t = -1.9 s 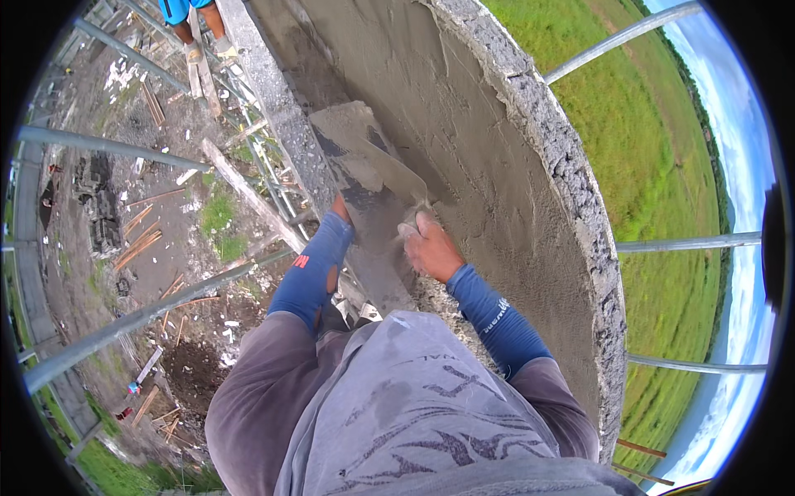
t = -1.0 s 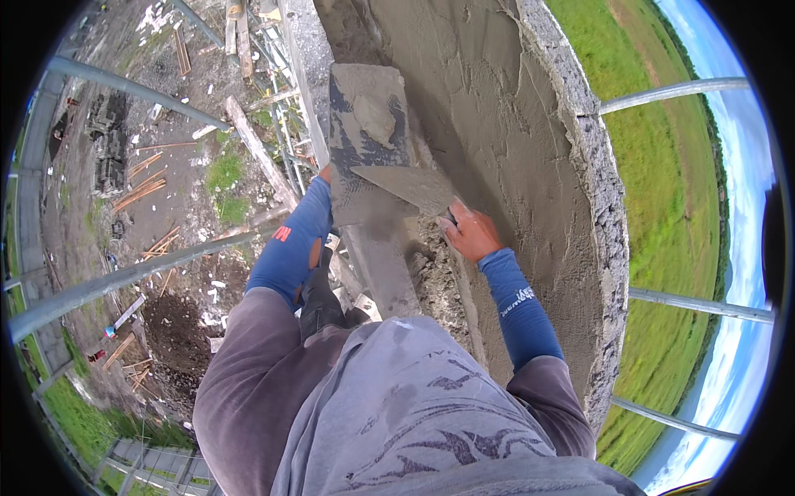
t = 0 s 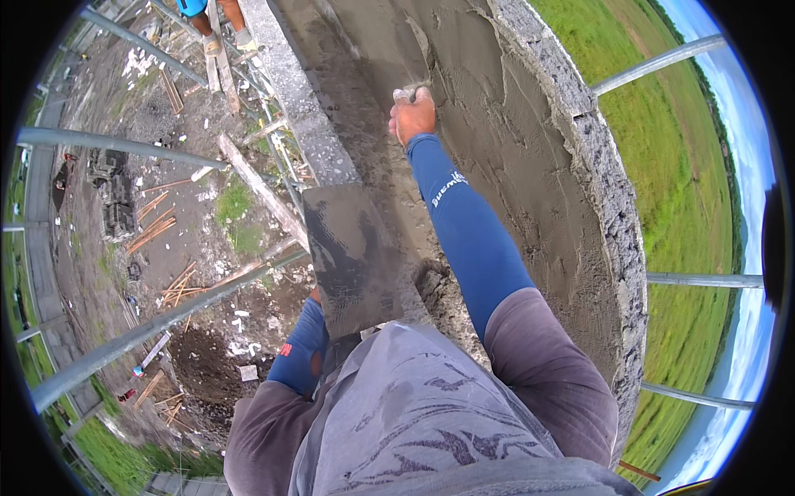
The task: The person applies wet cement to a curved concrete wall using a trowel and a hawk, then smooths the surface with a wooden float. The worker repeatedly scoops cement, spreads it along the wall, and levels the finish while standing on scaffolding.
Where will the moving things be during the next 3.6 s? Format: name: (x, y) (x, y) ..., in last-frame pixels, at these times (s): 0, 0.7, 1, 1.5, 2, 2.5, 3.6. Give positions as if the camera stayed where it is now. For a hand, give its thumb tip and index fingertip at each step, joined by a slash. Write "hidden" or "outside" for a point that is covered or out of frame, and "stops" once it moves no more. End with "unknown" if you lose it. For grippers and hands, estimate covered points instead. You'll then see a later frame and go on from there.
metal pointed trowel: (396, 71) (399, 89) (435, 128) (462, 314) (455, 329) (465, 330) (466, 328)
right hand: (396, 92)/(402, 96) (398, 118)/(404, 123) (440, 159)/(442, 164) (460, 343)/(470, 334) (452, 354)/(462, 345) (461, 360)/(469, 355) (466, 349)/(478, 341)

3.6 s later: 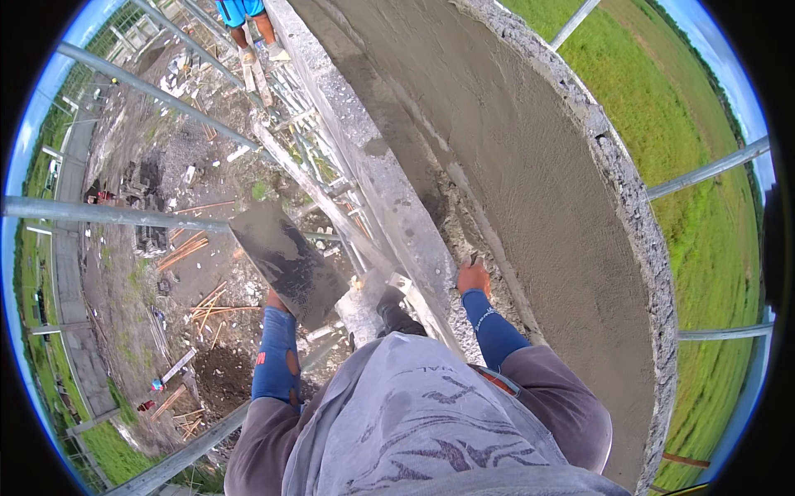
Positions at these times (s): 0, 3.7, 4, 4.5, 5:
metal pointed trowel: (465, 238) outside outside outside outside
rectangular wooden float: hidden hidden (561, 444) (537, 427) (542, 402)
right hand: (467, 259)/(481, 258) outside outside outside outside

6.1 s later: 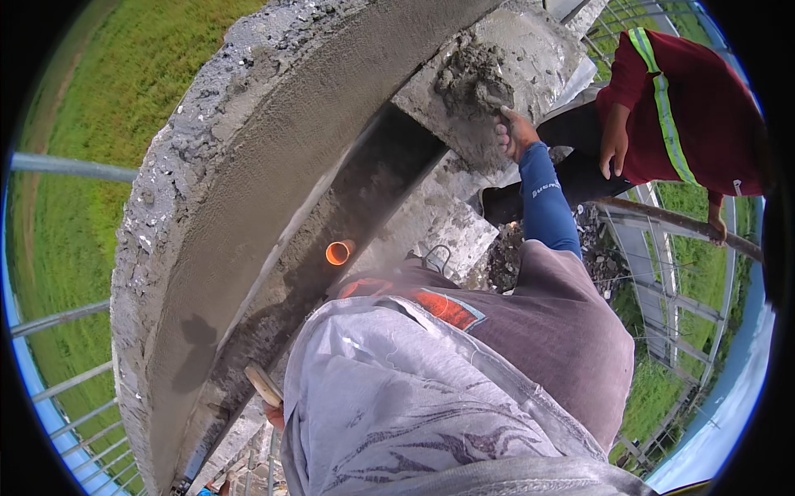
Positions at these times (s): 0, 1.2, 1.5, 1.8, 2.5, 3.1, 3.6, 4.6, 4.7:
metal pointed trowel: (493, 97) (239, 383) (233, 362) (297, 243) (291, 229) (251, 243) (315, 211) (309, 272) (307, 282)
rectangular wooden float: (263, 384) (259, 367) (262, 367) (265, 389) (257, 388) (258, 390) (272, 387) (266, 407) (265, 402)
left hand: (272, 399)/(268, 397) (258, 361)/(250, 345) (259, 367)/(250, 348) (260, 391)/(247, 375) (251, 396)/(240, 379) (252, 394)/(243, 378) (270, 396)/(259, 380) (270, 415)/(263, 399) (268, 412)/(261, 395)
right hand: (502, 108)/(497, 121) (271, 363)/(257, 352) (271, 335)/(254, 324) (341, 234)/(322, 220) (333, 223)/(319, 203) (315, 234)/(305, 215) (375, 223)/(372, 207) (357, 283)/(353, 265) (353, 293)/(350, 275)

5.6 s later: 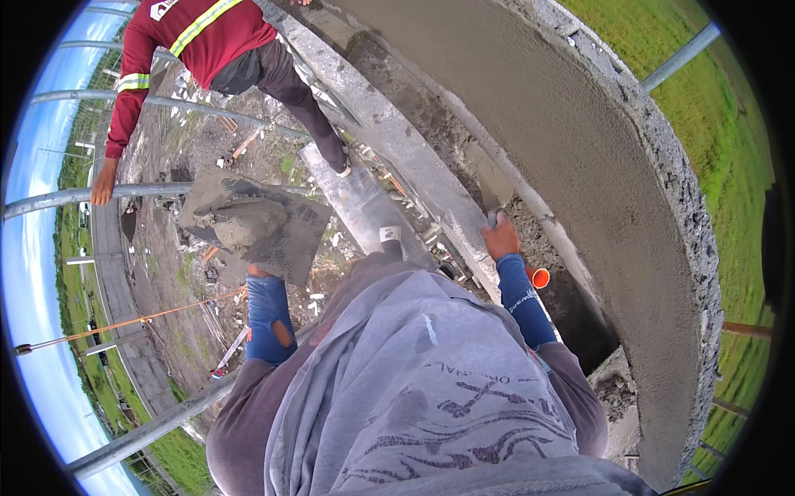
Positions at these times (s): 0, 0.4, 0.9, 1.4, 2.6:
metal pointed trowel: (493, 186) (480, 164) (469, 135) (449, 116) (462, 126)
rectangular wooden float: (253, 224) (253, 219) (236, 201) (234, 219) (214, 213)
left hand: (246, 226)/(263, 204) (243, 222)/(255, 205) (229, 206)/(239, 190) (228, 225)/(236, 211) (211, 230)/(218, 211)
right hand: (483, 227)/(496, 220) (472, 200)/(482, 199) (462, 173)/(479, 166) (444, 150)/(463, 142) (449, 154)/(466, 155)

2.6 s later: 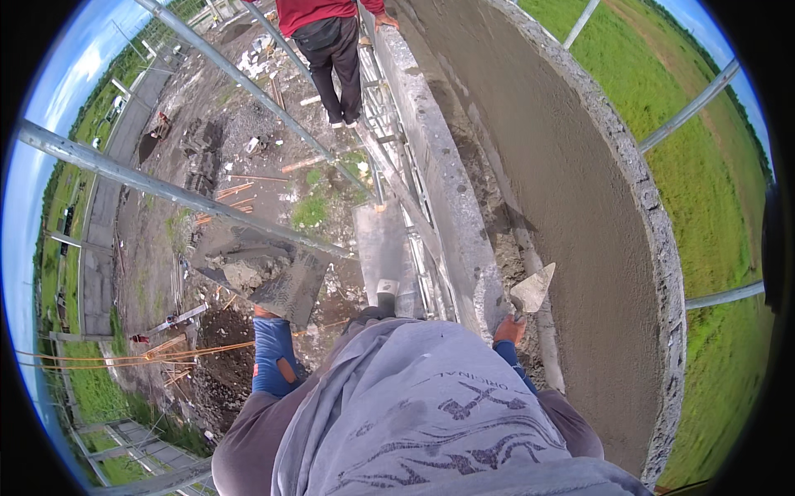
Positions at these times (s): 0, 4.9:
metal pointed trowel: (532, 293) (463, 128)
right hand: (510, 314)/(521, 318) (454, 140)/(462, 145)

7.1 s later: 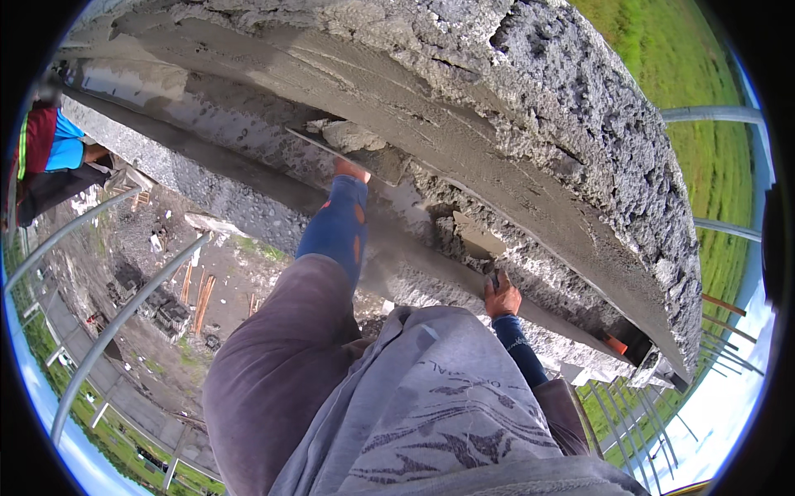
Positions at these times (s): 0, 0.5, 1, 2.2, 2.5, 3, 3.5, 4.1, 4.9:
metal pointed trowel: (479, 242) (471, 237) (469, 237) stops
rectangular wooden float: (349, 149) (340, 143) (334, 122) (201, 181) (346, 184) (378, 180) (399, 171) (437, 160) hidden
left hand: (341, 143)/(355, 133) (358, 143)/(352, 126) (342, 119)/(328, 102) (157, 169)/(180, 132) (332, 186)/(361, 173) (396, 186)/(403, 176) (410, 176)/(409, 172) (432, 157)/(437, 151) unknown
right hand: (487, 280)/(500, 271) (483, 275)/(494, 265) (479, 270)/(487, 265) (480, 271)/(489, 261) (479, 273)/(489, 264) (478, 279)/(488, 269) (478, 279)/(488, 270) (477, 271)/(484, 263) (477, 271)/(484, 258)

